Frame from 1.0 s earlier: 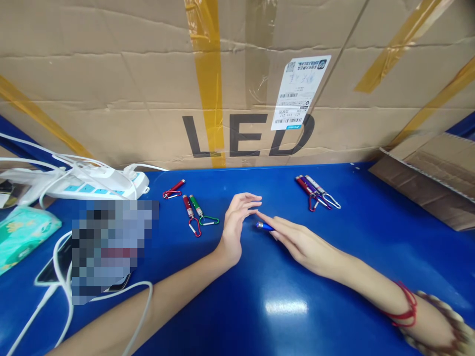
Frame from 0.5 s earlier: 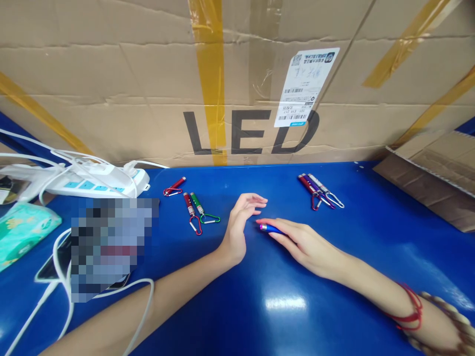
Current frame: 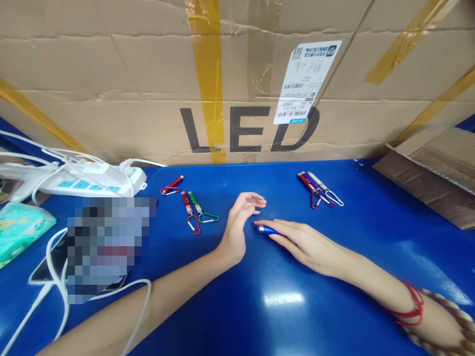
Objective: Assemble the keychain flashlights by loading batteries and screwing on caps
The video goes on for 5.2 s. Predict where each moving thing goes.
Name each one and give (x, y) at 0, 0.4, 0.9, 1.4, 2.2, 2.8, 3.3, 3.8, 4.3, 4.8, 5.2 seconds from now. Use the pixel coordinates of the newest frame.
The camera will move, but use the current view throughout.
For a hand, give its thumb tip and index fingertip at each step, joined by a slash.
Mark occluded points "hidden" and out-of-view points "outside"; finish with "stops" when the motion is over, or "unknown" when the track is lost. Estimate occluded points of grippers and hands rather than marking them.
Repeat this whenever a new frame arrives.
blue keychain flashlight: (268, 230) (271, 238) (270, 238) (271, 238) (272, 231) (273, 234) (275, 231) (272, 233) (274, 233) (275, 224) (276, 219)
right hand: (270, 237)/(253, 227) (266, 244)/(255, 238) (267, 246)/(253, 233) (267, 244)/(255, 237) (269, 239)/(257, 229) (268, 241)/(258, 233) (271, 234)/(259, 233) (272, 233)/(264, 238) (266, 234)/(257, 230) (271, 226)/(262, 225) (277, 218)/(263, 218)

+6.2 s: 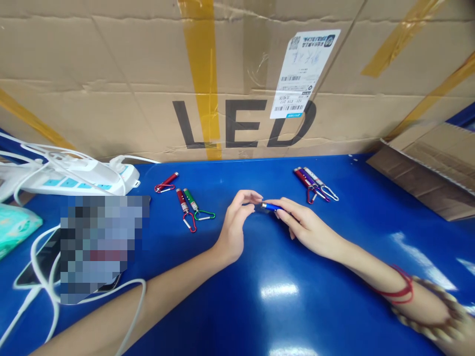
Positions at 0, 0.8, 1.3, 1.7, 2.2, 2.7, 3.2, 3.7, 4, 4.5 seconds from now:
blue keychain flashlight: (273, 208) (273, 214) (272, 214) (295, 183) (299, 181) stops
red keychain flashlight: (168, 180) (168, 180) (168, 180) (168, 180) (168, 180) (212, 190) (274, 205) (276, 209) (278, 214) (281, 214)
left hand: (252, 205)/(261, 202) (252, 204)/(262, 199) (252, 204)/(261, 200) (256, 208)/(264, 203) (212, 181)/(217, 168) unknown
right hand: (276, 211)/(261, 204) (272, 216)/(259, 214) (273, 215)/(259, 212) (299, 188)/(295, 188) (296, 191)/(291, 188) (294, 192)/(289, 190) (274, 221)/(264, 205) (274, 214)/(265, 207) (275, 209)/(268, 224) (273, 213)/(262, 210)

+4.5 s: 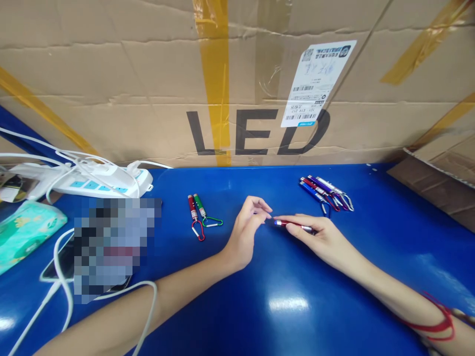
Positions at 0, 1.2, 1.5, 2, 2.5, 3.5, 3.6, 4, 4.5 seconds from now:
red keychain flashlight: (291, 224) (288, 234) (285, 231) (287, 233) (284, 232) (284, 233) (284, 234) (288, 240) (286, 236)
right hand: (283, 225)/(271, 219) (278, 233)/(268, 232) (280, 232)/(266, 229) (279, 233)/(266, 229) (280, 231)/(266, 227) (279, 233)/(267, 228) (279, 234)/(267, 230) (276, 240)/(268, 239) (278, 239)/(266, 234)

